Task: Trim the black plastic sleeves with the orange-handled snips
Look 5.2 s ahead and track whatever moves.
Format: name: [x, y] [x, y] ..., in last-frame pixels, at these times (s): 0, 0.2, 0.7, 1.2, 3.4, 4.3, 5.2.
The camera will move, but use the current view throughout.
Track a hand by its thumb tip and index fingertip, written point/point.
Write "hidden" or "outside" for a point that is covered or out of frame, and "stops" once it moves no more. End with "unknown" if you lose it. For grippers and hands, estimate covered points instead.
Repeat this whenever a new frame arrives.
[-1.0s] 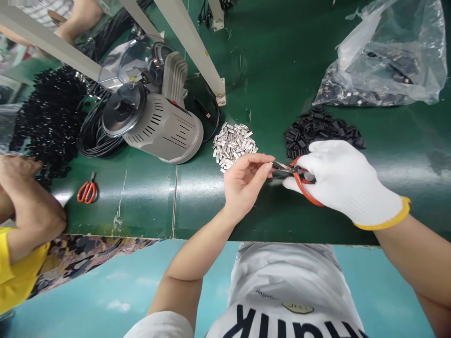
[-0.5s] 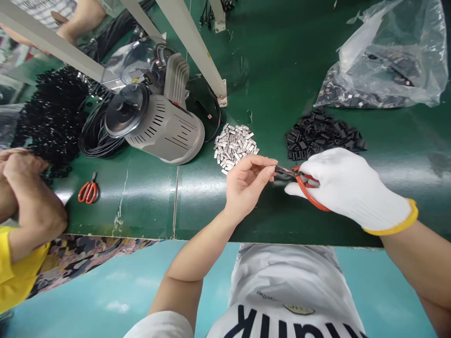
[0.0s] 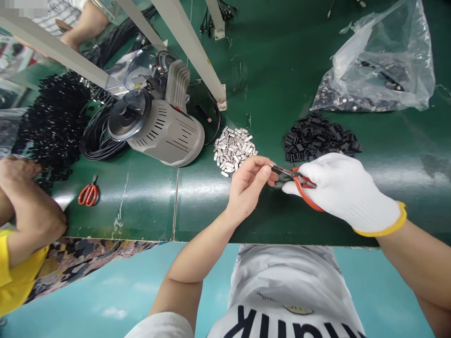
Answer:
small connector with black sleeve: [274, 169] [274, 173] [273, 171] [267, 181] [275, 167] [278, 168] [279, 170]
left hand: [269, 170]/[274, 168] [271, 172]/[277, 174] [271, 170]/[277, 176] [276, 170]/[266, 188] [275, 167]/[278, 164] stops
right hand: [287, 187]/[315, 187] [287, 190]/[311, 187] [295, 182]/[312, 189] [304, 179]/[315, 189] unknown

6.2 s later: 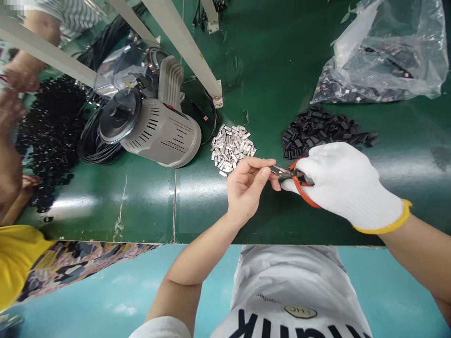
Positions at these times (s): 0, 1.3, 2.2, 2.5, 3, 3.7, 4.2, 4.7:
orange-handled snips: [296, 176] [293, 177] [294, 177] [296, 178] [304, 183] [297, 178] [305, 185] [299, 176]
left hand: [271, 169]/[273, 165] [270, 171]/[274, 166] [282, 168]/[283, 168] [283, 169]/[288, 169] [282, 174]/[290, 173] [281, 174]/[283, 178] [283, 179]/[287, 180] [287, 179]/[281, 180]
right hand: [291, 180]/[315, 181] [293, 181]/[315, 184] [298, 178]/[316, 186] [302, 180]/[317, 187] [293, 194]/[322, 195] [294, 180]/[315, 184] [288, 203]/[318, 204] [299, 179]/[317, 178]

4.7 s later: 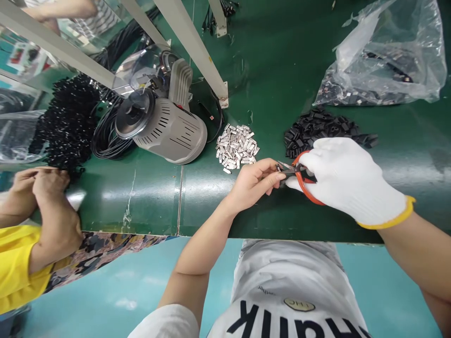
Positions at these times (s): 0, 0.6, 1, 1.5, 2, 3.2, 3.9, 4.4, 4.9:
orange-handled snips: [299, 173] [298, 174] [299, 176] [301, 178] [314, 143] [412, 153] [302, 157] [295, 161] [299, 166]
small connector with black sleeve: [280, 168] [281, 172] [282, 174] [283, 174] [282, 175] [304, 230] [280, 153] [275, 158] [278, 162]
left hand: [287, 174]/[282, 176] [287, 181]/[275, 187] [288, 180]/[273, 186] [288, 180]/[277, 185] [290, 189]/[293, 188] [321, 238]/[309, 239] [287, 159]/[282, 161] [280, 167]/[273, 172] [282, 169]/[277, 175]
right hand: [299, 176]/[316, 175] [298, 175]/[319, 179] [302, 175]/[320, 181] [293, 186]/[318, 184] [298, 156]/[319, 144] [371, 164]/[375, 137] [300, 162]/[305, 155] [298, 159]/[312, 163] [303, 165]/[322, 173]

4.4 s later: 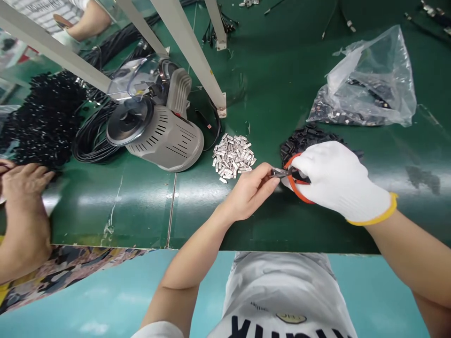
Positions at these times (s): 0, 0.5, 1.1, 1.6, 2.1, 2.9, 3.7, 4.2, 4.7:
orange-handled snips: [292, 175] [295, 180] [295, 180] [295, 178] [302, 183] [296, 183] [297, 179] [295, 177] [294, 176]
small connector with black sleeve: [275, 173] [278, 176] [277, 177] [274, 178] [283, 183] [276, 177] [274, 169] stops
left hand: [280, 182]/[272, 186] [282, 183]/[276, 188] [279, 181]/[273, 189] [275, 185]/[260, 189] [285, 186]/[277, 194] [274, 175]/[275, 182] [272, 176]/[277, 169] [272, 172]/[274, 175] [274, 169]/[276, 176]
right hand: [295, 173]/[308, 177] [300, 179]/[317, 187] [297, 179]/[314, 185] [297, 179]/[309, 182] [292, 183]/[292, 181] [289, 188]/[309, 185] [293, 185]/[309, 181] [296, 181]/[310, 182] [299, 180]/[312, 182]

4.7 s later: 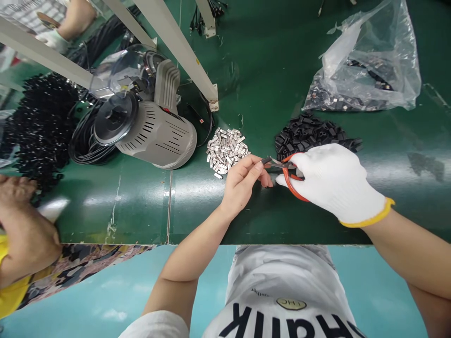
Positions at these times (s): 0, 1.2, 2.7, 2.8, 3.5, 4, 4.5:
orange-handled snips: [288, 169] [290, 166] [289, 170] [289, 170] [295, 184] [289, 173] [287, 179]
small connector with black sleeve: [266, 162] [266, 167] [264, 164] [264, 165] [262, 169] [259, 168] [264, 179]
left hand: [264, 162]/[268, 169] [268, 170]/[269, 181] [265, 170]/[262, 183] [266, 171]/[262, 184] [260, 176]/[247, 187] [255, 173]/[245, 185] [260, 182]/[246, 191]
right hand: [292, 173]/[306, 174] [295, 168]/[308, 170] [288, 176]/[311, 178] [287, 176]/[312, 179] [285, 197]/[305, 201] [280, 185]/[301, 174] [287, 182]/[306, 180]

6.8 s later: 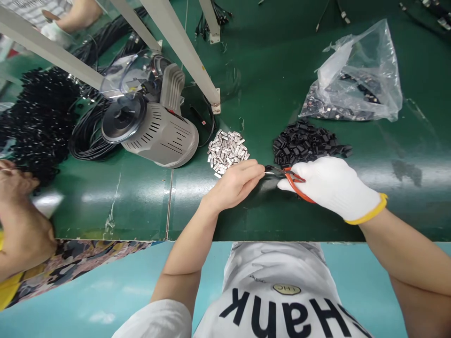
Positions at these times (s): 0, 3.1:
small connector with black sleeve: [268, 170] [336, 123]
left hand: [261, 175]/[262, 180] [342, 129]/[333, 119]

